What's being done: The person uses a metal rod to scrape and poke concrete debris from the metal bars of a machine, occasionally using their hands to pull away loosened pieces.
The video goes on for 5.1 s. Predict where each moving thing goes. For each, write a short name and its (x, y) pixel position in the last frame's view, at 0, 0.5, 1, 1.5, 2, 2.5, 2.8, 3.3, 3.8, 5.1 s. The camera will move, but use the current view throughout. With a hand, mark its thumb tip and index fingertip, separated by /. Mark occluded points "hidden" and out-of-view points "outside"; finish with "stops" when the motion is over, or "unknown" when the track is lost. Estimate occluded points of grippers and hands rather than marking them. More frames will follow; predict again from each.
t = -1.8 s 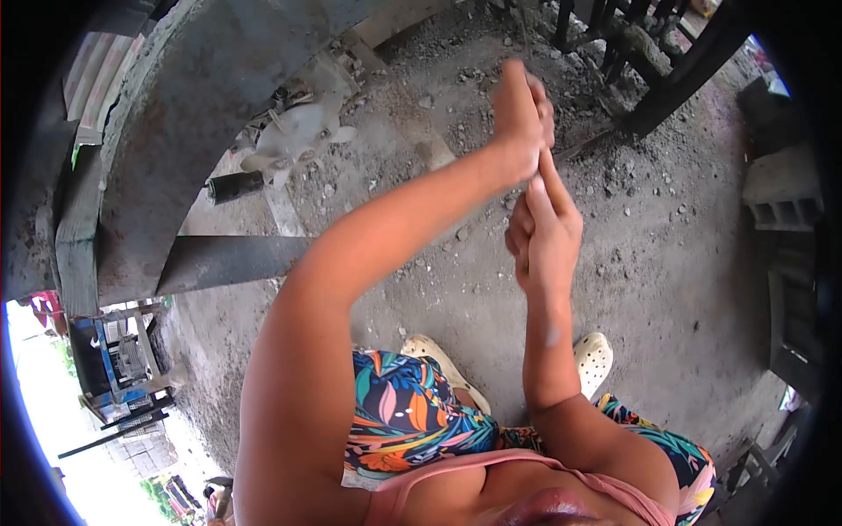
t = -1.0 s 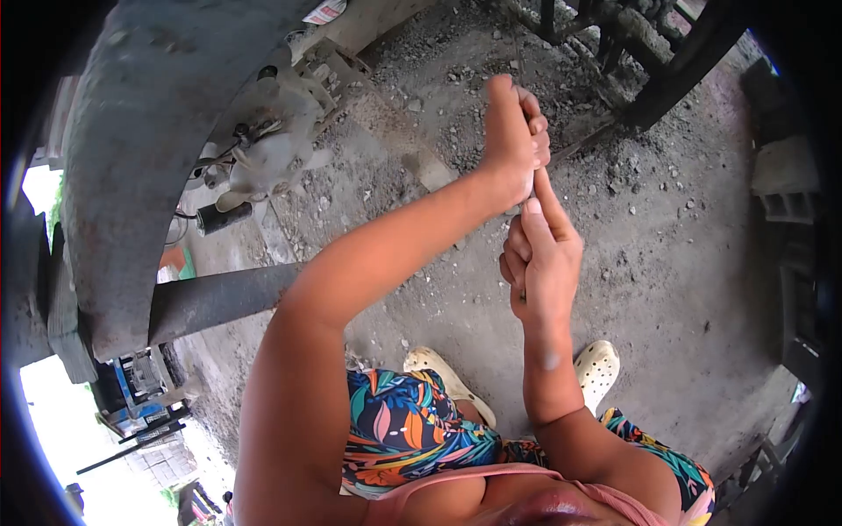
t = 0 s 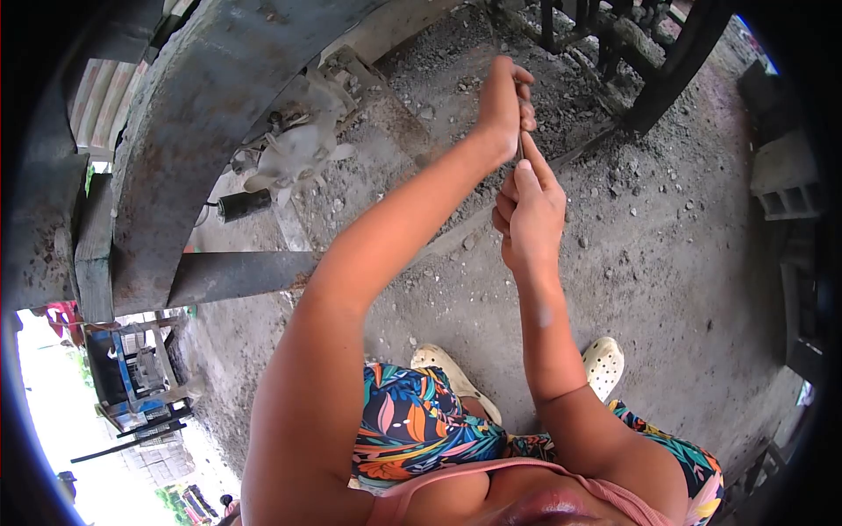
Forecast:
metal rod: (520, 105) (503, 90) (531, 94) (511, 165) (455, 216) (550, 268) (488, 277) (411, 293) (420, 289) (469, 273)
left hand: (505, 63)/(524, 83) (505, 63)/(518, 83) (522, 68)/(540, 89) (527, 92)/(536, 133) (518, 181)/(528, 193) (534, 375)/(535, 341) (494, 386)/(499, 326) (444, 393)/(432, 314) (512, 332)/(505, 304) (525, 320)/(485, 327)
right hand: (524, 164)/(518, 140) (518, 149)/(512, 127) (547, 158)/(540, 136) (474, 217)/(467, 191) (438, 293)/(438, 281) (483, 341)/(478, 336) (475, 366)/(462, 363) (456, 420)/(441, 427) (493, 405)/(494, 424) (540, 464)/(550, 434)

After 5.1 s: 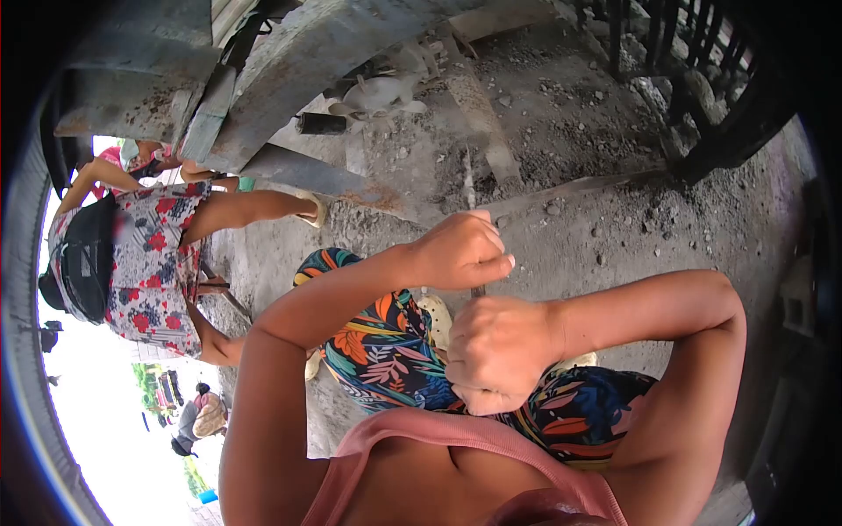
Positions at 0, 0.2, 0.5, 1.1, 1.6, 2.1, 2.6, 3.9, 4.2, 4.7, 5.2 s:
metal rod: (472, 217) (471, 197) (476, 222) (506, 128) (540, 110) (593, 130) (656, 154) (688, 132) (664, 134) (672, 136) (673, 179)
left hand: (506, 274)/(474, 269) (505, 260)/(472, 256) (505, 280)/(473, 277) (548, 159)/(511, 153) (583, 119)/(553, 125) (579, 183)/(602, 164) (622, 211)/(658, 195) (692, 91)/(682, 126) (671, 100)/(660, 131) (678, 96)/(667, 126) (688, 136)/(671, 163)
right hand: (472, 393)/(490, 371) (478, 381)/(488, 362) (490, 394)/(494, 377) (519, 249)/(523, 224) (556, 138)/(540, 154) (617, 185)/(606, 209) (674, 249)/(666, 261) (704, 151)/(708, 158) (679, 155)/(659, 127) (687, 152)/(670, 132) (680, 203)/(666, 191)

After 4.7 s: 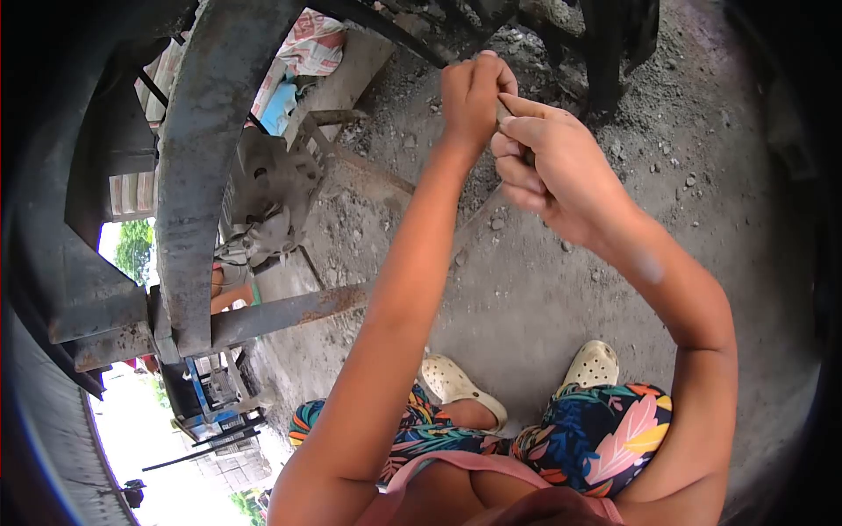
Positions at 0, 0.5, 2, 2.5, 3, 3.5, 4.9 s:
metal rod: (501, 110) (539, 155) (529, 124) (486, 105) (493, 106) (496, 105) (517, 111)
left hand: (487, 55)/(506, 94) (530, 87)/(538, 130) (500, 52)/(522, 107) (510, 56)/(523, 100) (512, 57)/(528, 96) (505, 57)/(527, 93) (522, 57)/(530, 90)
right hand: (506, 129)/(488, 115) (552, 183)/(532, 179) (555, 147)/(529, 115) (536, 148)/(518, 114) (548, 148)/(535, 110) (562, 139)/(538, 102) (550, 153)/(535, 152)

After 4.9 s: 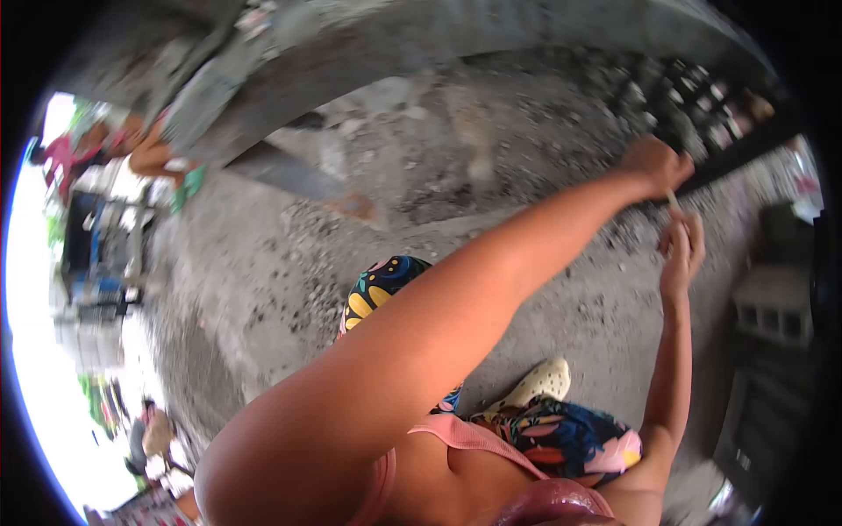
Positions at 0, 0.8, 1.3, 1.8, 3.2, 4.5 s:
metal rod: (664, 181) (662, 181) (669, 169) (681, 191) (675, 177) (663, 188)
left hand: (687, 160)/(666, 173) (684, 190)/(674, 185) (684, 161)/(662, 171) (680, 147)/(663, 171) (686, 162)/(662, 167) (690, 158)/(667, 162)
right hand: (678, 222)/(668, 213) (669, 202)/(650, 168) (674, 206)/(688, 214) (674, 294)/(686, 279) (662, 246)/(686, 243) (653, 242)/(680, 240)

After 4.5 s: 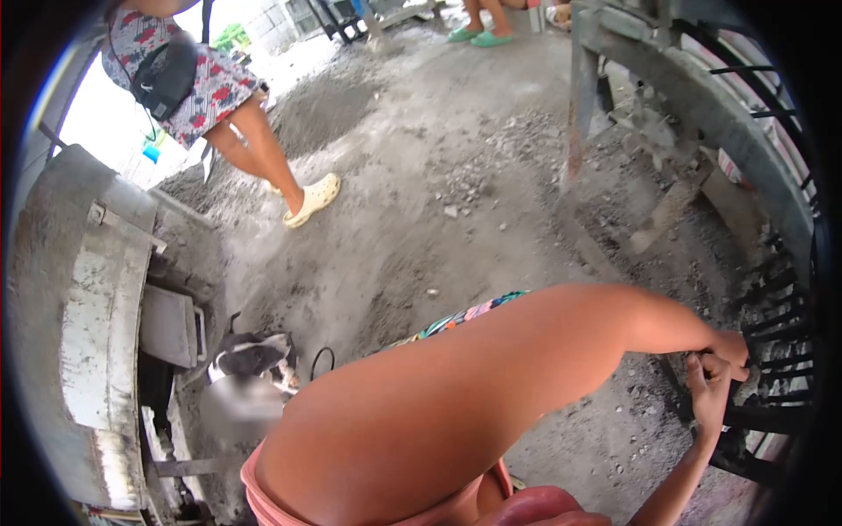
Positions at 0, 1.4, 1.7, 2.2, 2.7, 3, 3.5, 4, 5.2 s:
right hand: (691, 356)/(702, 382) (699, 350)/(695, 380) (697, 353)/(697, 384) (703, 351)/(705, 384) (692, 369)/(697, 396) (695, 355)/(695, 377) (699, 366)/(697, 394) (694, 368)/(693, 396) (696, 382)/(694, 404)

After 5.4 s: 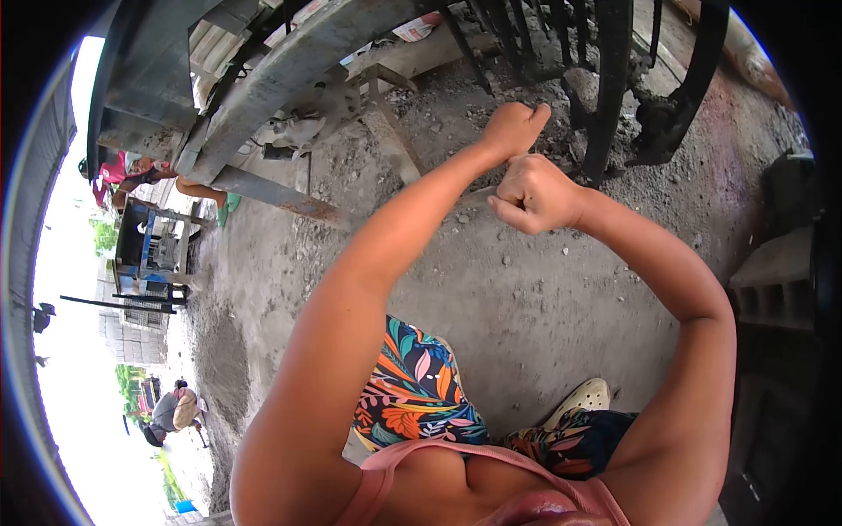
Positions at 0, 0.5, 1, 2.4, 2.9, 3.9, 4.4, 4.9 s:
metal rod: (513, 145) (516, 143) (518, 163) (590, 115) (584, 96) (597, 119) (608, 130) (577, 102)
left hand: (547, 108)/(529, 133) (545, 105)/(527, 131) (562, 178)/(532, 191) (621, 102)/(602, 138) (599, 90)/(582, 124) (637, 117)/(616, 149) (612, 103)/(599, 145) (586, 88)/(580, 123)
right hand: (499, 203)/(530, 207) (499, 197)/(529, 205) (510, 260)/(531, 261) (668, 130)/(679, 181) (635, 118)/(642, 156) (673, 155)/(681, 197) (682, 175)/(669, 202) (671, 138)/(661, 173)

